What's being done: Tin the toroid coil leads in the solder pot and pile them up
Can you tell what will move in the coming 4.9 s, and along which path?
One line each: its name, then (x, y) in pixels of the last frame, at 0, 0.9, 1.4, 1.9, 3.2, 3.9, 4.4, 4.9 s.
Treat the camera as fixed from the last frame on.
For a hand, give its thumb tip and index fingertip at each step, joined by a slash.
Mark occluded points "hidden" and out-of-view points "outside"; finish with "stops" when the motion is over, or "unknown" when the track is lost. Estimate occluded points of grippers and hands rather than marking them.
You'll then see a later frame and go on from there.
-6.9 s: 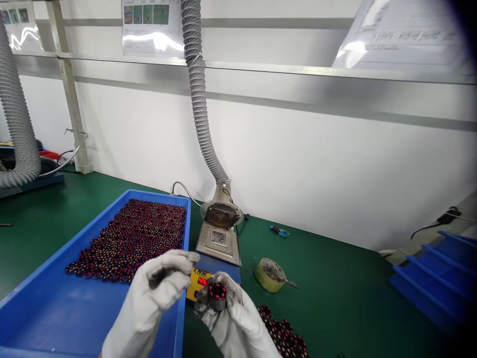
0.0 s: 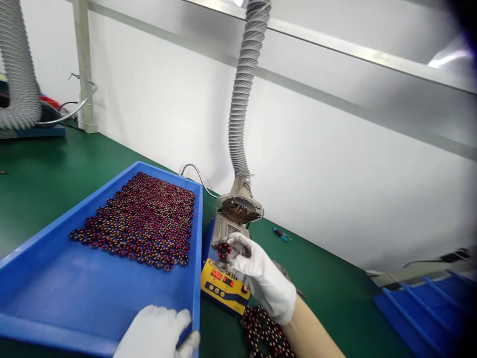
toroid coil with red and copper windings: hidden outside outside (319, 348) (290, 321) (303, 330) (271, 325) (278, 323)
small dark metal hand tool: hidden hidden (182, 318) hidden (257, 309) (240, 303) (227, 298) (227, 297)
left hand: (186, 329)/(185, 331) (191, 325)/(181, 330) (196, 322)/(192, 311) (290, 332)/(318, 316) (292, 320)/(285, 316) (270, 331)/(286, 297) (257, 289)/(266, 299) (261, 307)/(272, 301)
right hand: (225, 255)/(228, 243) (224, 309)/(215, 299) outside (328, 354)/(286, 307) (268, 310)/(257, 291) (320, 336)/(289, 305) (272, 327)/(251, 295) (276, 317)/(263, 297)

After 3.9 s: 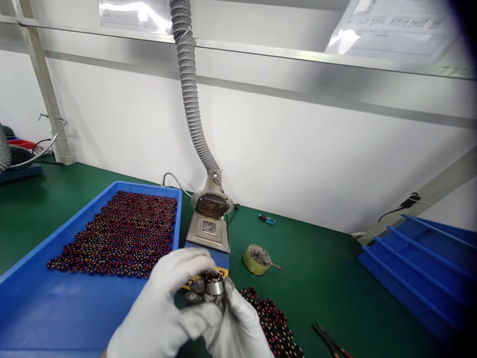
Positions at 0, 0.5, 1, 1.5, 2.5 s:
toroid coil with red and copper windings: (215, 285) (207, 293) (207, 289) (207, 300) (210, 290)
small dark metal hand tool: (162, 276) (150, 275) (156, 275) (160, 291) (177, 275)
left hand: (203, 297)/(209, 265) (179, 263)/(183, 269) (187, 277)/(193, 270) (194, 291)/(196, 291) (202, 279)/(206, 270)
right hand: (229, 287)/(215, 272) (209, 294)/(200, 275) (209, 285)/(205, 273) (213, 284)/(205, 279) (208, 295)/(216, 287)

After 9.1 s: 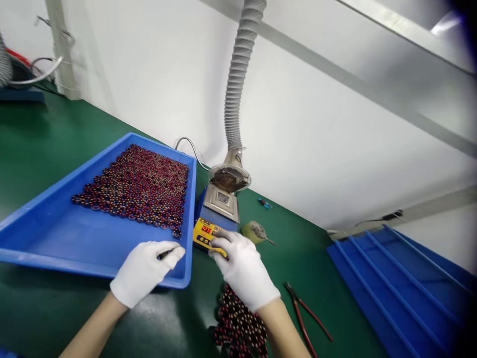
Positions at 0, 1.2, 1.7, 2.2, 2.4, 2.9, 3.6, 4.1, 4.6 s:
toroid coil with red and copper windings: hidden (272, 246) (259, 239) (252, 238) (256, 240) (238, 238) (249, 240) (256, 242) (251, 242)
small dark metal hand tool: (166, 254) hidden hidden (212, 217) (211, 216) (208, 215) (225, 232) (219, 227) (214, 222)
left hand: (181, 250)/(183, 254) (261, 249)/(270, 234) (256, 242)/(264, 235) (234, 219)/(241, 222) (244, 249)/(262, 227) (236, 224)/(242, 220) (245, 231)/(253, 235) (253, 253)/(272, 236) (239, 230)/(247, 226)
right hand: (211, 254)/(208, 251) (284, 255)/(270, 237) (271, 240)/(259, 226) (261, 239)/(247, 225) (268, 243)/(251, 228) (240, 230)/(240, 227) (243, 232)/(241, 230) (264, 239)/(256, 232) (263, 245)/(250, 230)

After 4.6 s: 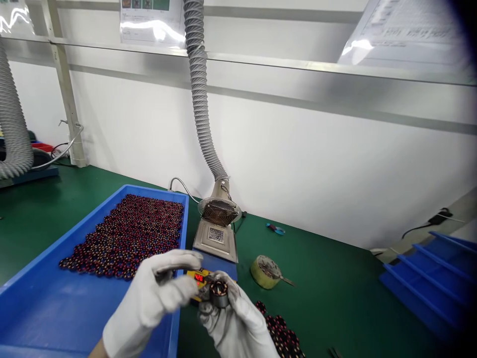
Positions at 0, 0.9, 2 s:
toroid coil with red and copper windings: (219, 293) (217, 308) (226, 295)
small dark metal hand tool: (165, 275) (166, 286) (183, 268)
left hand: (195, 280)/(202, 275) (192, 288)/(195, 293) (211, 275)/(210, 257)
right hand: (229, 296)/(220, 276) (212, 293)/(214, 285) (222, 299)/(229, 302)

